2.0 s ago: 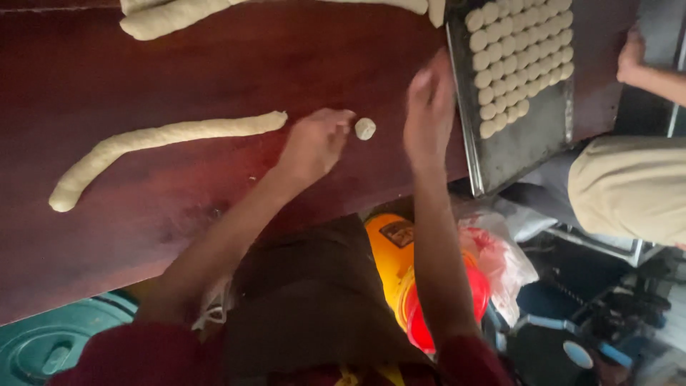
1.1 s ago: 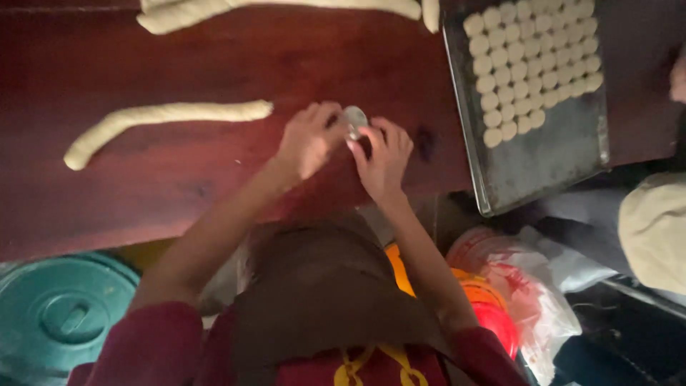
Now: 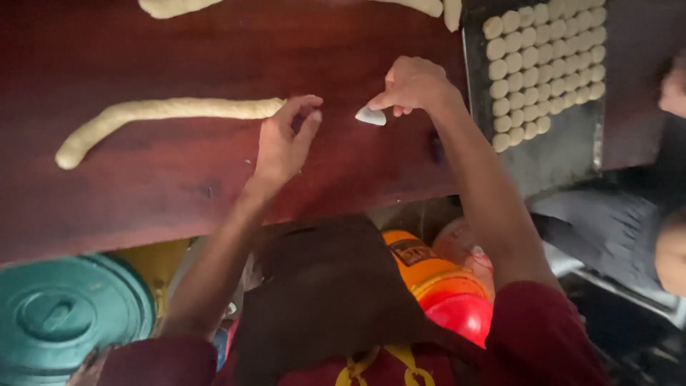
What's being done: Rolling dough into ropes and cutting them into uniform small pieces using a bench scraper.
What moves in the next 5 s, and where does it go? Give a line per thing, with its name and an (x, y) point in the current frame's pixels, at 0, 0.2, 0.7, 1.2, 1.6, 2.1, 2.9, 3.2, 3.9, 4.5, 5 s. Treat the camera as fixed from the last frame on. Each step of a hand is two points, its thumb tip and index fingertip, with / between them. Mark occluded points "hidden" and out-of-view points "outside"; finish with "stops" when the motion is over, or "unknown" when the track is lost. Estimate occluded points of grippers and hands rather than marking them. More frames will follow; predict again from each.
small whitish dough piece in thin wrapper: (371, 116) (370, 117) (367, 118) (366, 118) (374, 118) (424, 126) (483, 76) outside hidden hidden hidden
left hand: (317, 115)/(318, 101) (331, 129)/(330, 115) (326, 136)/(327, 121) (312, 119)/(313, 105) (368, 117)/(358, 107) (417, 138)/(422, 90) (451, 86)/(449, 69) (421, 61)/(409, 50) (318, 80)/(316, 70) (276, 114)/(283, 103) (228, 176)/(209, 144)
right hand: (371, 107)/(394, 109) (373, 107)/(399, 107) (369, 114)/(397, 110) (366, 113)/(399, 100) (419, 116)/(426, 115) (425, 134)/(420, 126) (488, 83)/(486, 76) outside (444, 145)/(465, 119) (503, 110)/(477, 110) (442, 117)/(443, 91)

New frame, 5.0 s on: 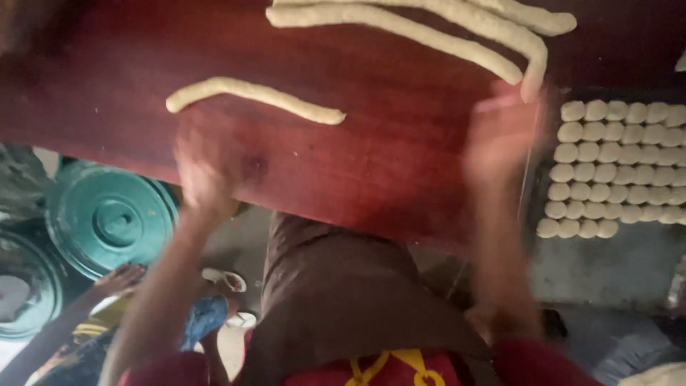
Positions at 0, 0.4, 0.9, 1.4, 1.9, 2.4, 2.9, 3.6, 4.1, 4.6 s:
short dough rope: (257, 93) (213, 105) (271, 115) (273, 121) (273, 121) (280, 131) (229, 117) (243, 123) (192, 114) (206, 128)
left hand: (241, 158)/(231, 127) (161, 109)/(152, 99) (255, 146)/(252, 107) (248, 149)/(235, 108) (216, 127)/(206, 92) (287, 141)/(280, 106) (286, 123)/(299, 102) (301, 138)/(306, 119) (233, 127)/(244, 115) (264, 105)/(280, 109)
right hand: (424, 123)/(427, 101) (261, 123)/(264, 110) (271, 145)/(290, 108) (251, 163)/(266, 113) (316, 135)/(337, 101) (351, 137)/(360, 126) (294, 115)/(305, 92) (300, 120)/(309, 111) (239, 115)/(251, 117) (379, 160)/(338, 164)

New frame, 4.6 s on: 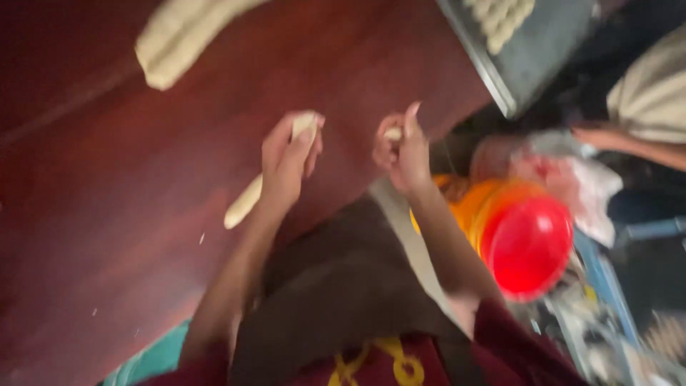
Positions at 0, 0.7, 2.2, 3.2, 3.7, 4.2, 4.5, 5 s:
short dough rope: (258, 187) (282, 179) (255, 184) (252, 194) (247, 198) (281, 174) (270, 184) (246, 192)
small dough piece: (393, 134) (388, 39) stops
small dough piece: hidden hidden hidden (405, 42) (389, 52) stops
left hand: (306, 130)/(320, 123) (317, 126)/(322, 105) (327, 177)/(333, 168) (302, 151)/(305, 145) (304, 131)/(307, 124) (332, 132)/(336, 112) (339, 165)/(325, 122) (307, 188)/(311, 161)
right hand: (419, 108)/(387, 135) (385, 96)/(390, 73) (348, 132)/(354, 140) (397, 44)/(411, 26) (381, 50)/(392, 40) (346, 133)/(342, 108) (339, 149)/(340, 129) (300, 172)/(301, 159)

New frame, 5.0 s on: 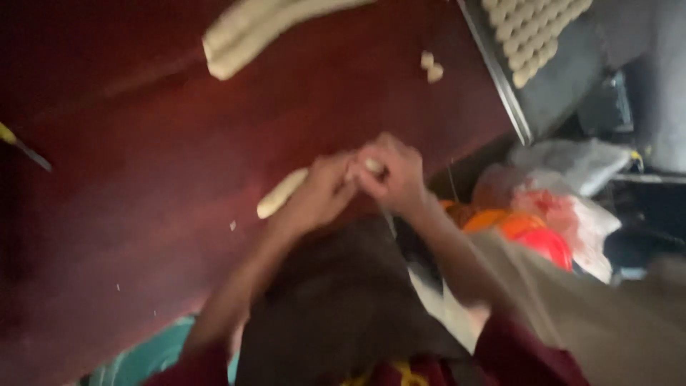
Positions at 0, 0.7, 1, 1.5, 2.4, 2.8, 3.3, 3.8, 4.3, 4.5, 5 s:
short dough rope: (297, 179) (332, 172) stops
small dough piece: (373, 166) (457, 90) (450, 77) stops
left hand: (360, 180)/(368, 155) (400, 93)/(385, 84) (432, 61)/(438, 51) (393, 75)/(397, 93) (355, 179)/(354, 178) (389, 122)/(389, 114) (406, 76)/(423, 33) (387, 94)/(410, 44) (269, 171)/(286, 168) (288, 170)/(303, 168) (376, 154)/(376, 152)
right hand: (355, 165)/(359, 153) (450, 88)/(451, 83) (440, 84)/(452, 64) (433, 101)/(442, 89) (388, 176)/(390, 166) (393, 161)/(392, 155) (469, 130)/(469, 128) (438, 59)/(440, 60) (419, 69)/(419, 69) (467, 49)/(466, 50) (475, 87)/(482, 76)

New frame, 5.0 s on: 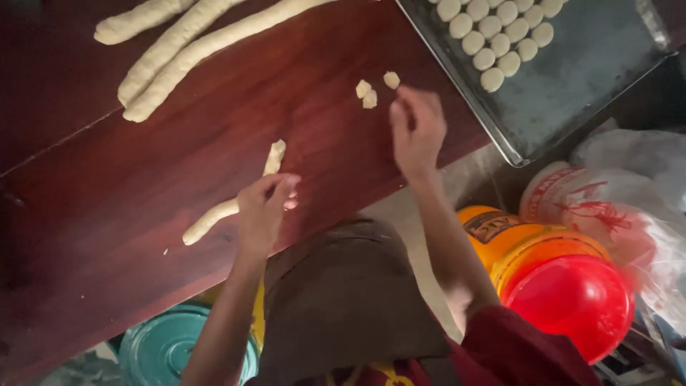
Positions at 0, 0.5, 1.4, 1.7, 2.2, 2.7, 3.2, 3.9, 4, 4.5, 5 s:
short dough rope: (230, 207) (230, 207) (230, 207) (230, 207) (212, 211) (212, 160) (203, 192) (206, 210) (187, 226) (123, 259) (156, 231)
small dough piece: hidden hidden hidden hidden hidden hidden hidden hidden hidden (209, 256) (280, 209)
left hand: (287, 182)/(293, 178) (395, 78)/(390, 77) (339, 102)/(342, 59) (199, 226)/(174, 205) (205, 219)/(196, 203) (227, 176)/(193, 144) (197, 223)/(179, 192) (280, 204)/(272, 176) (269, 210)/(258, 179) (194, 260)/(199, 247) (217, 202)/(224, 207)
right hand: (399, 100)/(404, 87) (427, 128)/(432, 115) (424, 109)/(429, 92) (394, 80)/(394, 78) (275, 172)/(256, 157) (209, 180)/(200, 137) (300, 170)/(317, 140) (271, 188)/(270, 168) (261, 196)/(263, 183) (185, 243)/(196, 245) (302, 196)/(275, 204)

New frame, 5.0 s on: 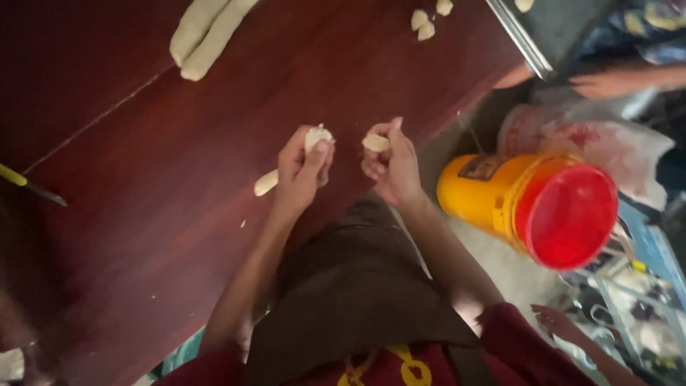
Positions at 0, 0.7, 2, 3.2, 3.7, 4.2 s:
short dough rope: (277, 177) (308, 161) (295, 169) (317, 132) (319, 123) (319, 123)
small dough piece: (375, 143) (429, 42) (429, 37) (429, 37) (429, 37) (431, 31)
left hand: (324, 140)/(330, 145) (324, 121)/(341, 129) (363, 152)/(348, 121) (327, 126)/(325, 124) (402, 85)/(404, 57) (402, 36)/(414, 8)
right hand: (400, 123)/(374, 137) (426, 43)/(436, 35) (338, 132)/(344, 117) (383, 66)/(409, 63) (421, 52)/(439, 28) (422, 46)/(438, 25)

